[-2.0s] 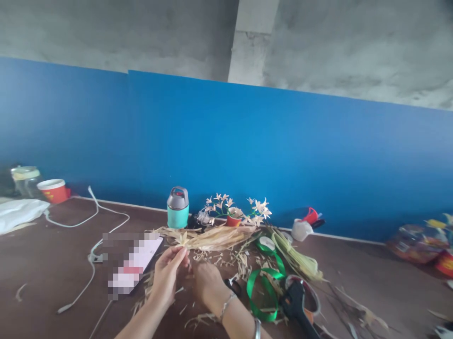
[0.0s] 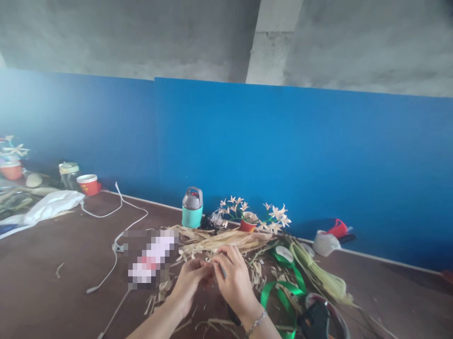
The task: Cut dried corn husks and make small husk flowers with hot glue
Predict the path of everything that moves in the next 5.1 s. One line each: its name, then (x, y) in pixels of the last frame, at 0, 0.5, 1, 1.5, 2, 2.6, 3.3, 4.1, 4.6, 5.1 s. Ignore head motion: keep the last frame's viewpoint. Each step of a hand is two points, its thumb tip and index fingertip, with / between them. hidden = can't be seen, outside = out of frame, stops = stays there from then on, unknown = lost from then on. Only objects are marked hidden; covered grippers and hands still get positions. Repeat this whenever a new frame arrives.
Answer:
left hand: (216, 265)/(211, 273) (217, 264)/(212, 274) (211, 259)/(209, 266) (207, 267)/(210, 258) (207, 263)/(208, 268) (209, 264)/(211, 274) (206, 266)/(211, 275) (208, 263)/(213, 262) (201, 265)/(207, 254) (205, 263)/(209, 263)
right hand: (220, 263)/(212, 265) (220, 262)/(212, 265) (222, 251)/(221, 266) (219, 264)/(220, 271) (216, 265)/(217, 271) (218, 266)/(220, 271) (215, 264)/(219, 272) (215, 260)/(220, 273) (217, 267)/(217, 273) (217, 270)/(218, 275)

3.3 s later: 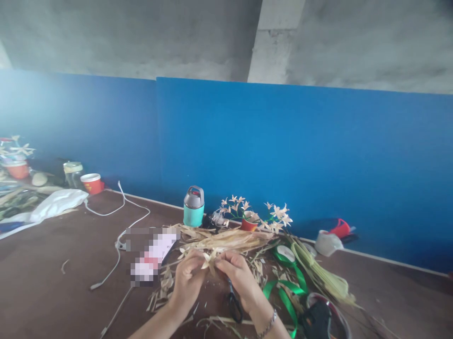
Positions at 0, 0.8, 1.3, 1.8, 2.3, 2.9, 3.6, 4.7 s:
left hand: (207, 264)/(212, 273) (209, 262)/(214, 261) (202, 264)/(209, 253) (206, 262)/(210, 262) (206, 263)/(208, 267) (210, 264)/(212, 261) (206, 266)/(211, 270) (206, 258)/(205, 259)

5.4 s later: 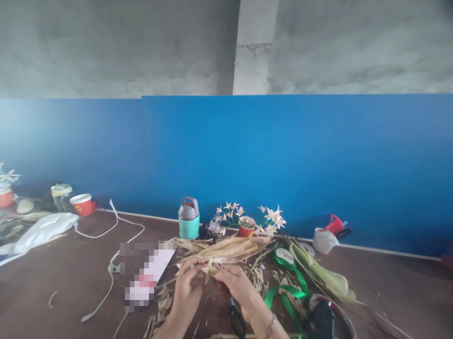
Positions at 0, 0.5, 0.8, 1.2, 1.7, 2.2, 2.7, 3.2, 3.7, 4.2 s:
black-handled scissors: (236, 312) (236, 312) (236, 312) (236, 312) (236, 312) (231, 297) (226, 290) (211, 301) (212, 299) (232, 301)
small corn husk flower: (210, 269) (209, 271) (209, 272) (212, 270) (208, 272) (200, 264) (196, 269) (194, 262) (193, 255) (191, 249)
left hand: (203, 274)/(208, 272) (200, 281)/(207, 280) (201, 283)/(207, 281) (206, 282)/(211, 275) (213, 278)/(213, 279) (206, 271)/(210, 269) (203, 266)/(202, 268) unknown
right hand: (217, 276)/(221, 287) (217, 280)/(217, 285) (216, 278)/(214, 278) (218, 275)/(217, 278) (230, 280)/(226, 278) (248, 314)/(238, 292) (219, 298)/(222, 288) (207, 301)/(200, 306) (206, 299)/(202, 305) (234, 311)/(236, 292)

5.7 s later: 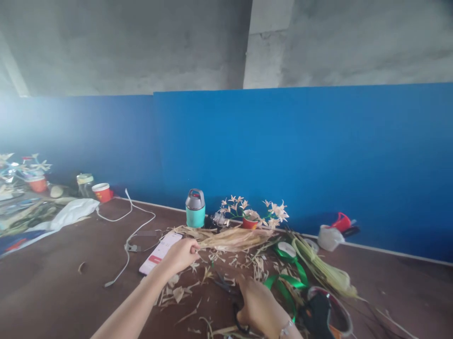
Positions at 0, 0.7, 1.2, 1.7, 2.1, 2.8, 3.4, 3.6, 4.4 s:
black-handled scissors: (233, 295) (232, 295) (231, 295) (231, 296) (231, 294) (234, 294) (247, 284) (247, 279) (257, 251)
small corn husk flower: (197, 250) (209, 244) (209, 250) (212, 262) (212, 262) (212, 262) (212, 262) (212, 262) hidden
large dried corn husk: (228, 236) (228, 236) (228, 236) (228, 236) (228, 236) (228, 234) (227, 219) (219, 210) (227, 229)
left hand: (195, 255)/(199, 252) (203, 241)/(205, 240) (207, 247)/(209, 247) (197, 266)/(201, 265) (194, 254)/(198, 259) (217, 240)/(219, 231) (223, 223)/(225, 226) (217, 212)/(218, 212) (226, 230)/(228, 229)
right hand: (248, 319)/(237, 286) (238, 312)/(235, 293) (239, 308)/(237, 291) (240, 307)/(238, 291) (240, 308)/(237, 290) (253, 321)/(239, 293) (256, 297)/(244, 280) (254, 291)/(246, 278) (243, 251)/(252, 245)

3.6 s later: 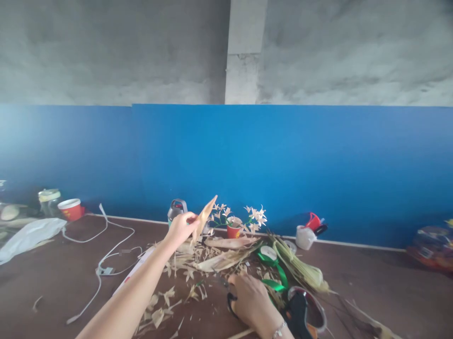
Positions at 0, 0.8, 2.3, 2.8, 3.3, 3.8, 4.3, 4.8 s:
black-handled scissors: (229, 289) (236, 258) (242, 252) (240, 257) (237, 268) stops
large dried corn husk: (202, 219) (210, 238) (213, 283) (205, 261) (200, 266) (198, 267) (200, 272) (202, 279)
left hand: (199, 222)/(200, 222) (207, 240)/(209, 238) (220, 259)/(220, 263) (208, 245)/(211, 250) (210, 250)/(211, 254) (208, 250)/(209, 253) (211, 256)/(211, 264) (210, 260)/(209, 266)
right hand: (237, 300)/(229, 288) (223, 259)/(232, 253) (229, 258)/(234, 249) (233, 262)/(234, 254) (230, 277)/(222, 266) (228, 276)/(229, 280) (226, 278)/(226, 280) (228, 281)/(226, 280)

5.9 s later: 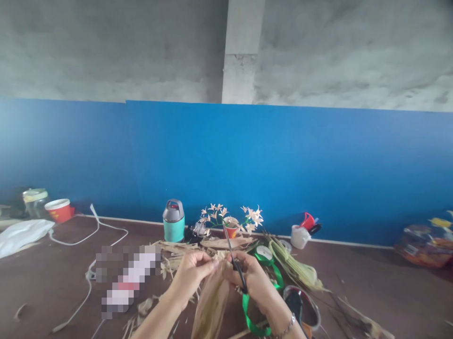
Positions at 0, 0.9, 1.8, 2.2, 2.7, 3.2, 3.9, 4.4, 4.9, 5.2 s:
black-handled scissors: (234, 261) (224, 276) (241, 252) (241, 252) (243, 252) (231, 252) (219, 266) (230, 253) (237, 255) (238, 255)
large dried corn husk: (212, 297) (210, 242) (212, 241) (213, 242) (211, 242) (181, 235) (186, 242) (182, 244) (207, 242) (206, 242)
left hand: (221, 259)/(215, 271) (207, 243)/(218, 276) (215, 256)/(219, 260) (208, 247)/(214, 254) (211, 251)/(217, 254) (193, 235)/(202, 233) (198, 240)/(212, 243) (204, 250)/(208, 243) unknown
right hand: (221, 274)/(229, 265) (240, 286)/(220, 270) (234, 256)/(235, 249) (234, 257)/(236, 250) (233, 258)/(235, 250) (226, 254)/(222, 258) (209, 272)/(208, 271) (232, 249)/(221, 258) (221, 264)/(228, 255) (231, 264)/(232, 251)

